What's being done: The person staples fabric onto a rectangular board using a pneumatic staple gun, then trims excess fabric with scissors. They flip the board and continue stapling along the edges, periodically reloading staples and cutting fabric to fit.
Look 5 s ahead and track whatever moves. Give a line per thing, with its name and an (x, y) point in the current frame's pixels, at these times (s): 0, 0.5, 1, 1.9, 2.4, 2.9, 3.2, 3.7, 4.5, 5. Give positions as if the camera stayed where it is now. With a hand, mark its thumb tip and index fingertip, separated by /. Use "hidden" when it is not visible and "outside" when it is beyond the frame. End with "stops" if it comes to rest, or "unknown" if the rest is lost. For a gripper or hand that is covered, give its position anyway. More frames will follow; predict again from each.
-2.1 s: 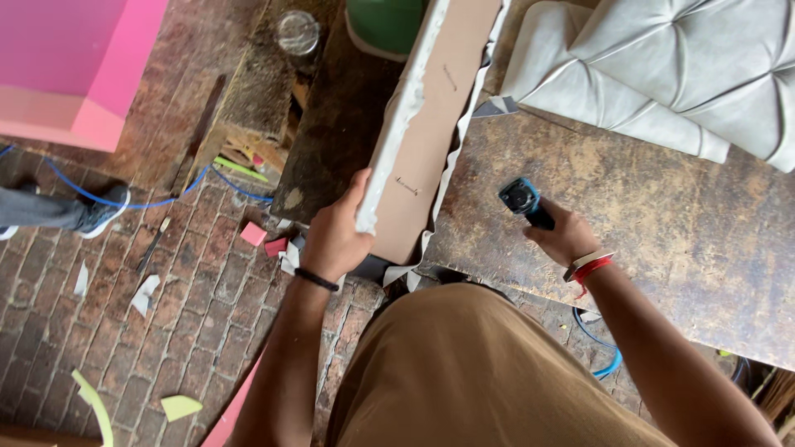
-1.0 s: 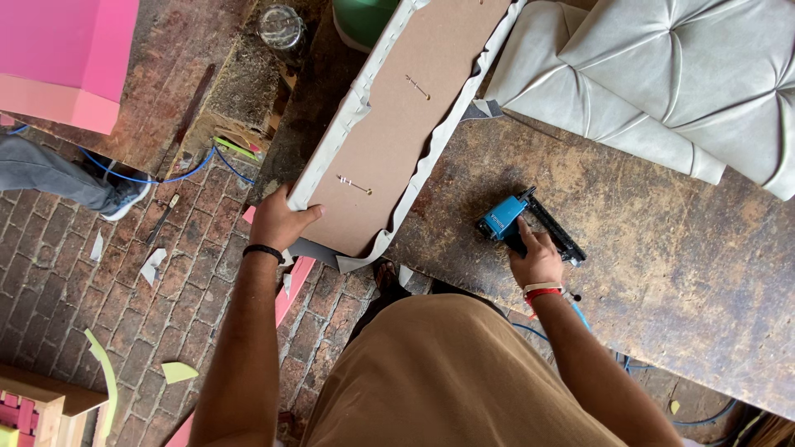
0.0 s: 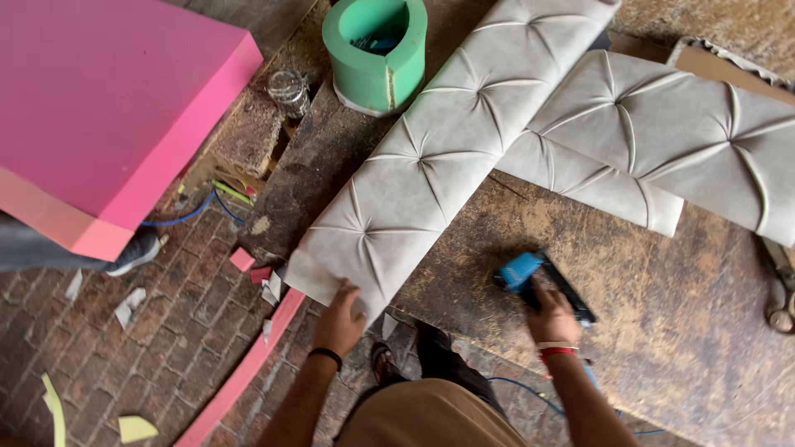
long board upholstered in white tufted fabric: (447, 130) (441, 136) (438, 141) (443, 193) (532, 289) (548, 270) (549, 254) (538, 276) (531, 314) (519, 318)
blue pneumatic staple gun: (537, 279) (573, 299) (610, 271) (622, 305) (622, 305) (622, 305) (616, 300) (603, 357) (680, 402) (696, 351)
left hand: (361, 318)/(357, 288) (369, 317)/(369, 312) (365, 275)/(345, 296) (335, 304)/(324, 311) (292, 310)/(287, 285) (305, 248)/(298, 229) (432, 261)/(407, 219) (536, 264)/(498, 235) (551, 293)/(537, 268) (473, 288)/(479, 256)
right hand: (523, 306)/(532, 275) (568, 328)/(567, 291) (580, 267)/(591, 252) (446, 243)/(450, 226) (494, 329)/(498, 318) (522, 301)/(536, 280) (589, 314)/(619, 289) (575, 348)/(598, 337) (611, 421)/(632, 406) (749, 296)/(788, 290)

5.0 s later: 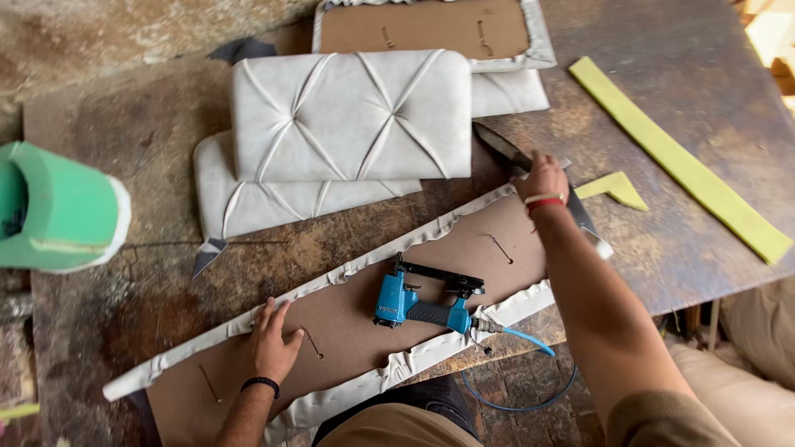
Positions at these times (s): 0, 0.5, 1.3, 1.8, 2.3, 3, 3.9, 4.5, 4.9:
long board upholstered in white tufted fabric: (360, 323) (371, 308) (418, 297) (412, 311) (418, 301) (418, 296) (419, 299) (406, 303) (394, 307)
large metal scissors: (512, 153) (564, 131) (281, 360) (312, 364) (284, 446) (259, 435) (259, 434) (285, 357) (236, 355)
left hand: (301, 331)/(288, 300) (259, 387)/(242, 365) (268, 430)/(258, 414) (219, 376)/(229, 358) (235, 372)/(234, 371) (236, 371)/(236, 373) (236, 371)/(234, 377) (212, 356)/(210, 355) (200, 353)/(200, 352)
right hand: (506, 179)/(526, 154) (576, 140)/(579, 127) (309, 371)/(308, 348) (343, 395)/(349, 377) outside outside outside (316, 377)/(325, 342) (261, 368)/(276, 334)

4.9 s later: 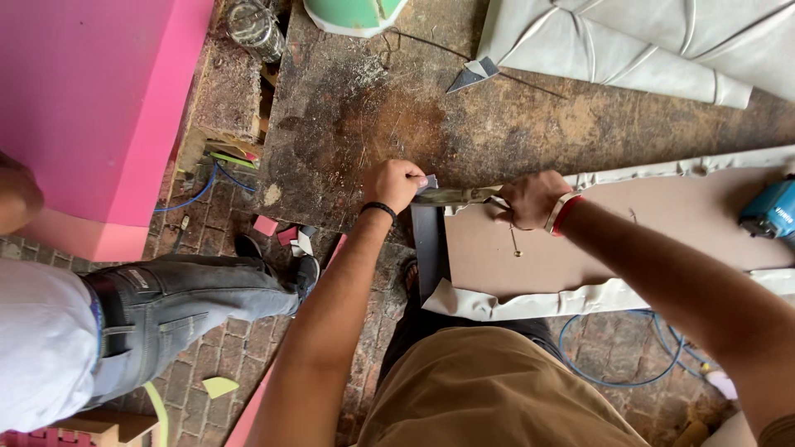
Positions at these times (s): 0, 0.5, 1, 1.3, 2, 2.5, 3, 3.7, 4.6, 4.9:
long board upholstered in white tufted fabric: (689, 226) (697, 233) (700, 243) (705, 236) (702, 231) (704, 244) (703, 252) (700, 234) (700, 234) (712, 228)
large metal scissors: (475, 196) (498, 247) (559, 355) (552, 312) (500, 334) (467, 304) (471, 302) (430, 247) (351, 109) (351, 109)
gray rectangular fabric scrap: (427, 183) (387, 187) (392, 194) stops
white fabric scrap: hidden hidden hidden hidden hidden (524, 363) (545, 388) (319, 235) hidden hidden
left hand: (425, 179)/(425, 178) (395, 194)/(376, 165) (463, 316)/(454, 303) (463, 292)/(462, 295) (489, 296)/(490, 296) (519, 358)/(516, 356) (530, 380)/(527, 375) (312, 233)/(311, 225) (439, 271)/(439, 269) (471, 277)/(466, 276)
right hand: (484, 221)/(500, 198) (512, 277)/(529, 267) (583, 391)/(602, 381) (577, 338)/(589, 311) (503, 365)/(521, 340) (466, 370)/(488, 377) (462, 351)/(475, 354) (416, 277)/(434, 298) (492, 274)/(490, 273) (442, 259)/(468, 258)

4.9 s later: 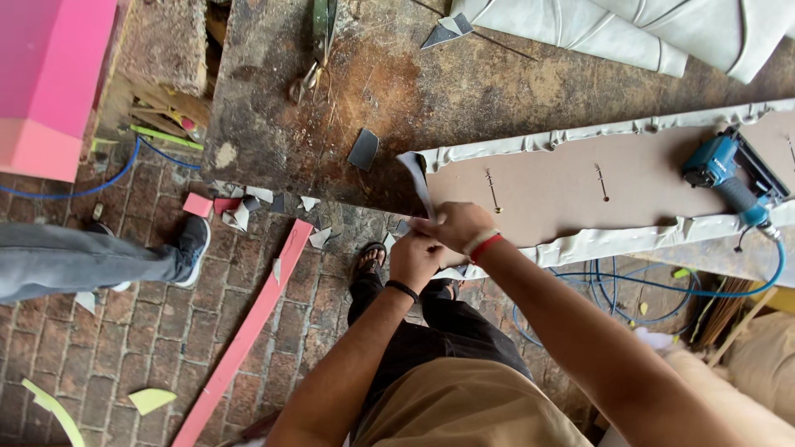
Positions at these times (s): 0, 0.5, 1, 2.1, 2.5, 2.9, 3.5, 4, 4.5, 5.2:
long board upholstered in white tufted fabric: (658, 178) (637, 191) (663, 190) (675, 184) (666, 185) (676, 192) (684, 202) (676, 197) (683, 191) (696, 190)
blue pneumatic staple gun: (733, 174) (733, 174) (733, 174) (547, 221) (512, 226) (613, 184) (625, 203) stops
left hand: (443, 241)/(438, 241) (437, 209)/(455, 205) (440, 236)/(430, 214) (479, 239)/(454, 204) (488, 237)/(458, 196) (490, 268)/(470, 229) (454, 215)/(454, 207) (446, 216)/(460, 208) (446, 190)/(492, 189) (481, 198)/(479, 197)
right hand: (417, 222)/(440, 222) (431, 232)/(443, 239) (438, 244)/(449, 252) (551, 252)/(564, 244) (525, 255)/(534, 244) (592, 209)/(622, 172) (455, 220)/(459, 195) (464, 218)/(463, 209) (472, 211)/(473, 207) (562, 201)/(570, 190)

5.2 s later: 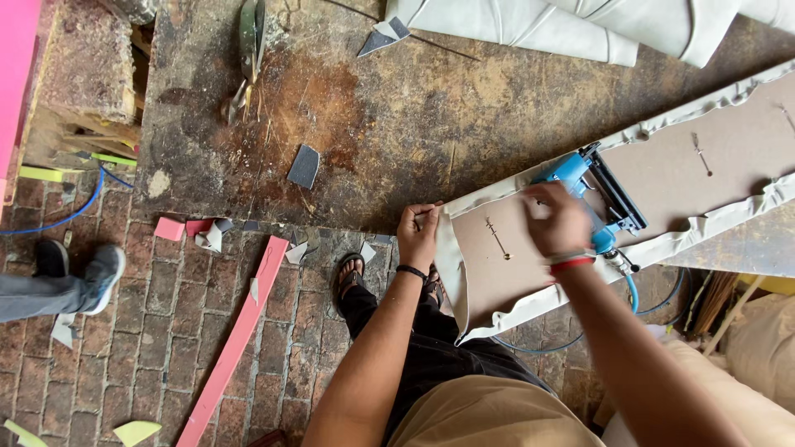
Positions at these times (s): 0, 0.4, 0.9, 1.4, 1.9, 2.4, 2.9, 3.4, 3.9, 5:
long board upholstered in white tufted fabric: (652, 180) (656, 177) (647, 179) (649, 183) (645, 179) (600, 169) (598, 172) (563, 212) (572, 180) (586, 179)
blue pneumatic staple gun: (590, 192) (569, 178) (480, 214) (477, 232) (517, 227) (531, 200) (591, 258) (591, 258) (591, 258) (458, 328)
left hand: (436, 204)/(435, 203) (442, 205)/(434, 201) (444, 200)/(437, 197) (441, 197)/(439, 196) (419, 178)/(405, 174) (395, 288)/(394, 265) (388, 292)/(386, 295) (441, 305)/(438, 299) (441, 269)/(439, 264) (446, 256)/(442, 262)
right hand: (514, 203)/(522, 191) (560, 208)/(586, 175) (487, 237)/(505, 232) (492, 252)/(509, 246) (516, 245)/(537, 235) (523, 216)/(532, 177) (458, 269)/(459, 246) (456, 321)/(438, 306) (537, 286)/(554, 275) (420, 342)/(426, 349)

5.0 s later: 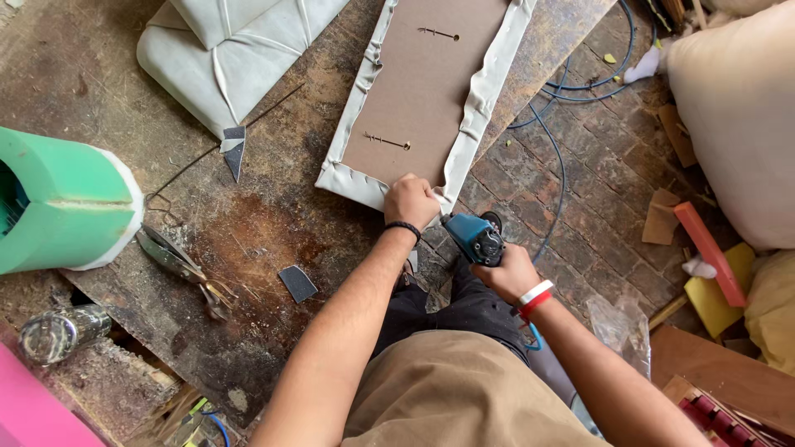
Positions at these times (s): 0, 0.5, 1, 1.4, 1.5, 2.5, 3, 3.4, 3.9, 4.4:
long board upholstered in white tufted fabric: (441, 31) (440, 34) (444, 36) (466, 34) (466, 32) (466, 37) (464, 32) (464, 33) (466, 32) (468, 21)
blue pneumatic staple gun: (475, 237) (462, 235) (471, 231) (516, 229) (516, 231) (515, 244) (497, 260) (492, 246) (498, 243) (487, 262)
left hand: (428, 196)/(429, 202) (431, 190)/(433, 192) (433, 223)/(428, 221) (464, 215)/(460, 216) (467, 212)/(460, 213) (469, 220)/(459, 221) (462, 212)/(456, 207) (462, 209)/(451, 207) (448, 223)/(439, 213) (452, 206)/(443, 195)
right hand: (477, 268)/(487, 267) (464, 259)/(474, 252) (466, 251)/(478, 253) (496, 253)/(506, 252) (494, 253)/(505, 252) (498, 271)/(507, 281) (483, 286)/(494, 280) (480, 270)/(489, 263) (481, 267)/(490, 263) (473, 281)/(481, 269)

